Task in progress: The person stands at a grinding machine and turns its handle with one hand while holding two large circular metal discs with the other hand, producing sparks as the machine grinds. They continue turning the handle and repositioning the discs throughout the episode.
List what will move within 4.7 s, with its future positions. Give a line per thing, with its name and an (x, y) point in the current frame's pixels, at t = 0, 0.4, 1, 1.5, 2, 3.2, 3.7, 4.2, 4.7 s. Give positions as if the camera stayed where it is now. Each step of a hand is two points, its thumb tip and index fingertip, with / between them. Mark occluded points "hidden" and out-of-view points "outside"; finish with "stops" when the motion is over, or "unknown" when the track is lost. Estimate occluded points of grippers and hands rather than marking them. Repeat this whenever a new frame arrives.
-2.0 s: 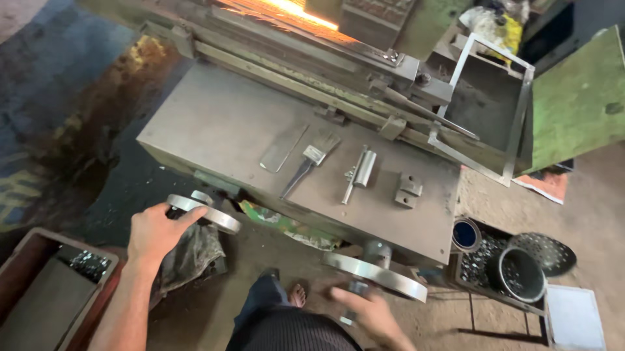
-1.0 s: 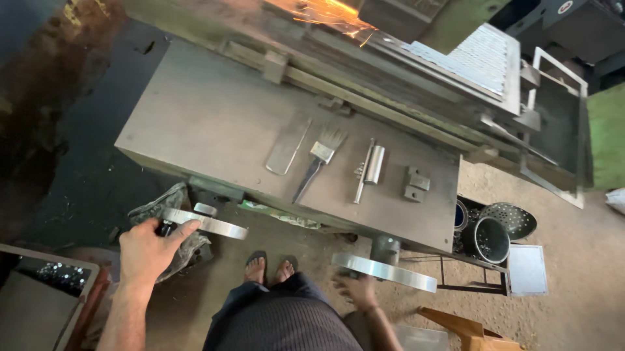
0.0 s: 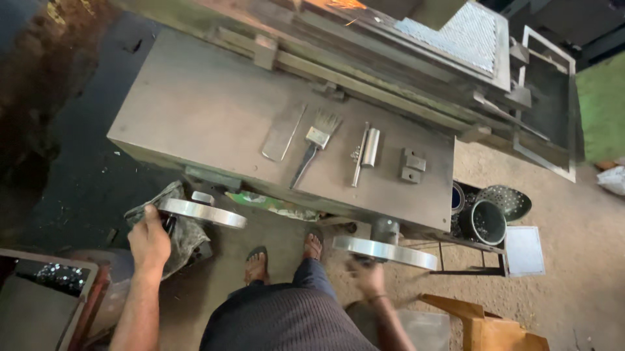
smaller steel handwheel with black handle: (201, 213) (225, 218) (262, 231) (286, 247) (272, 239) (281, 242) (281, 244) (291, 243) (295, 245)
larger steel handwheel with black handle: (386, 253) (395, 255) (426, 267) (430, 283) (442, 275) (438, 276) (446, 278) (434, 273) (436, 272)
left hand: (151, 198)/(160, 204) (238, 228)/(203, 198) (278, 243)/(238, 215) (302, 258)/(264, 226) (229, 224)/(255, 210) (287, 249)/(256, 225) (260, 234)/(255, 210) (276, 241)/(259, 216) (311, 255)/(277, 225)
right hand: (346, 254)/(346, 254) (351, 271)/(352, 270) (383, 283)/(373, 277) (448, 294)/(469, 281) (387, 270)/(370, 279) (377, 262)/(362, 269) (469, 288)/(452, 299) (426, 279)/(426, 271) (382, 273)/(387, 268)

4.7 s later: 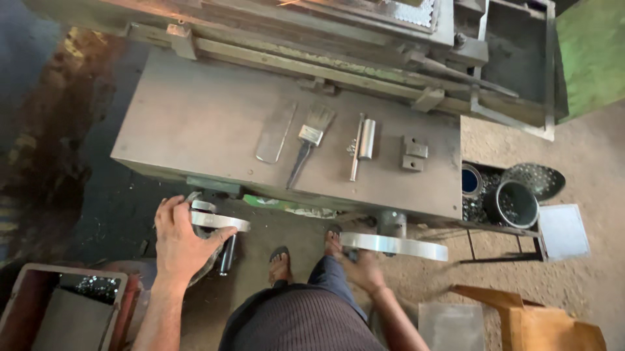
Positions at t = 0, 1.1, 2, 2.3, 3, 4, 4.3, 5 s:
smaller steel handwheel with black handle: (212, 221) (210, 222) (213, 219) (216, 220) (212, 223) (228, 219) (244, 225) (286, 244)
larger steel handwheel with black handle: (394, 246) (394, 259) (395, 245) (393, 250) (396, 246) (405, 244) (416, 249) (447, 271)
left hand: (232, 231)/(188, 201) (214, 224)/(181, 199) (187, 219)/(171, 199) (240, 231)/(192, 193) (203, 222)/(190, 201) (257, 229)/(208, 189) (272, 235)/(226, 192) (315, 251)/(272, 211)
right hand: (334, 251)/(344, 246) (404, 265)/(416, 257) (325, 249)/(324, 255) (420, 262)/(414, 263) (434, 257)/(407, 270) (349, 266)/(351, 259) (421, 263)/(420, 256) (457, 278)/(472, 265)

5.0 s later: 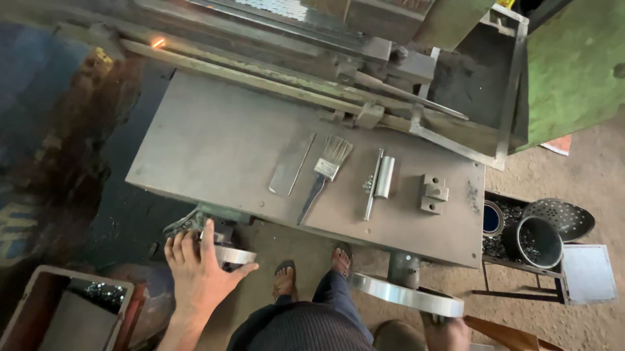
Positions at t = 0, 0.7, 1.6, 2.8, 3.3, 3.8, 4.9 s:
left hand: (256, 264)/(208, 220) (188, 243)/(176, 214) (249, 269)/(200, 233) (199, 245)/(185, 220) (243, 267)/(200, 231) (244, 267)/(200, 234) (184, 237)/(199, 223)
right hand: (418, 304)/(435, 292) (381, 309)/(376, 308) (414, 298)/(408, 294) (357, 281)/(366, 278) (347, 311)/(348, 303) (403, 327)/(391, 317) (337, 300)/(334, 296)

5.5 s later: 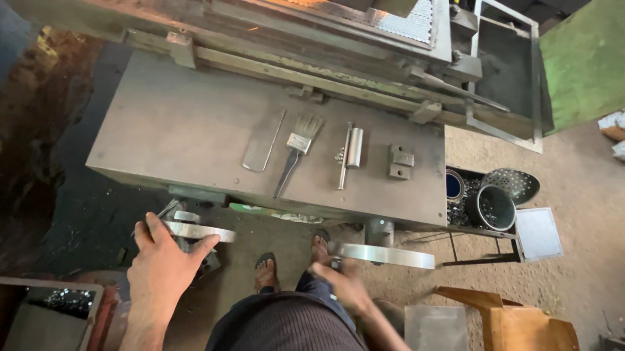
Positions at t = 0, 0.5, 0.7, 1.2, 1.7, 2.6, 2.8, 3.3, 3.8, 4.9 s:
left hand: (215, 240)/(144, 217) (211, 239)/(143, 214) (193, 235)/(150, 217) (153, 221)/(153, 217) (220, 243)/(172, 210) (222, 245)/(170, 212) (224, 243)/(168, 210) (178, 228)/(164, 209) (165, 236)/(144, 214) (194, 244)/(165, 219)
right hand: (318, 268)/(318, 268) (320, 258)/(311, 263) (350, 270)/(330, 281) (353, 268)/(342, 270) (411, 271)/(405, 272) (309, 265)/(308, 263) (376, 270)/(387, 264) (339, 263)/(345, 262) (383, 270)/(386, 264) (404, 269)/(382, 273)

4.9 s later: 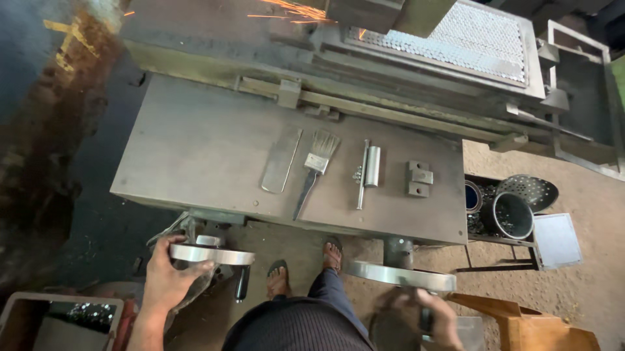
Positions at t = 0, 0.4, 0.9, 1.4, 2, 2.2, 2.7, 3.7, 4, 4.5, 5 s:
left hand: (211, 263)/(182, 238) (199, 257)/(182, 232) (238, 262)/(192, 230) (241, 264)/(192, 231) (243, 264)/(189, 232) (246, 262)/(192, 229) (165, 248)/(184, 226) (223, 274)/(167, 235) (196, 270)/(177, 228) (179, 258)/(174, 227) (236, 267)/(181, 223)
right hand: (422, 287)/(400, 290) (371, 285)/(360, 289) (434, 288)/(421, 282) (400, 283)/(393, 285) (384, 277)/(398, 273) (419, 293)/(442, 273) (335, 288)/(333, 288) (384, 277)/(376, 281) (352, 285)/(335, 291) (379, 288)/(367, 288) (432, 287)/(425, 287)

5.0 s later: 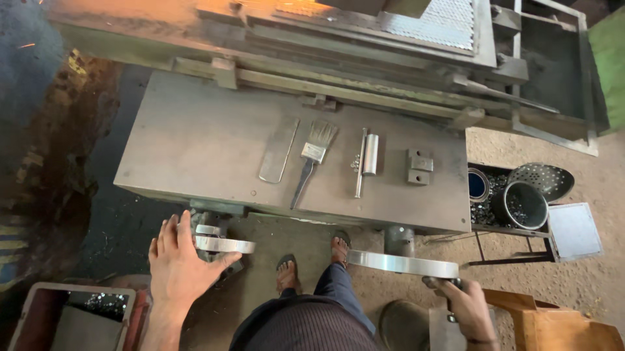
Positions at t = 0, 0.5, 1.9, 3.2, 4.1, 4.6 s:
left hand: (237, 255)/(183, 213) (235, 252)/(183, 214) (156, 233)/(180, 212) (217, 248)/(188, 230) (196, 239)/(186, 221) (237, 253)/(193, 221)
right hand: (433, 275)/(426, 275) (401, 274)/(402, 264) (369, 284)/(361, 281) (371, 275)/(354, 276) (415, 267)/(410, 263) (352, 267)/(353, 267)

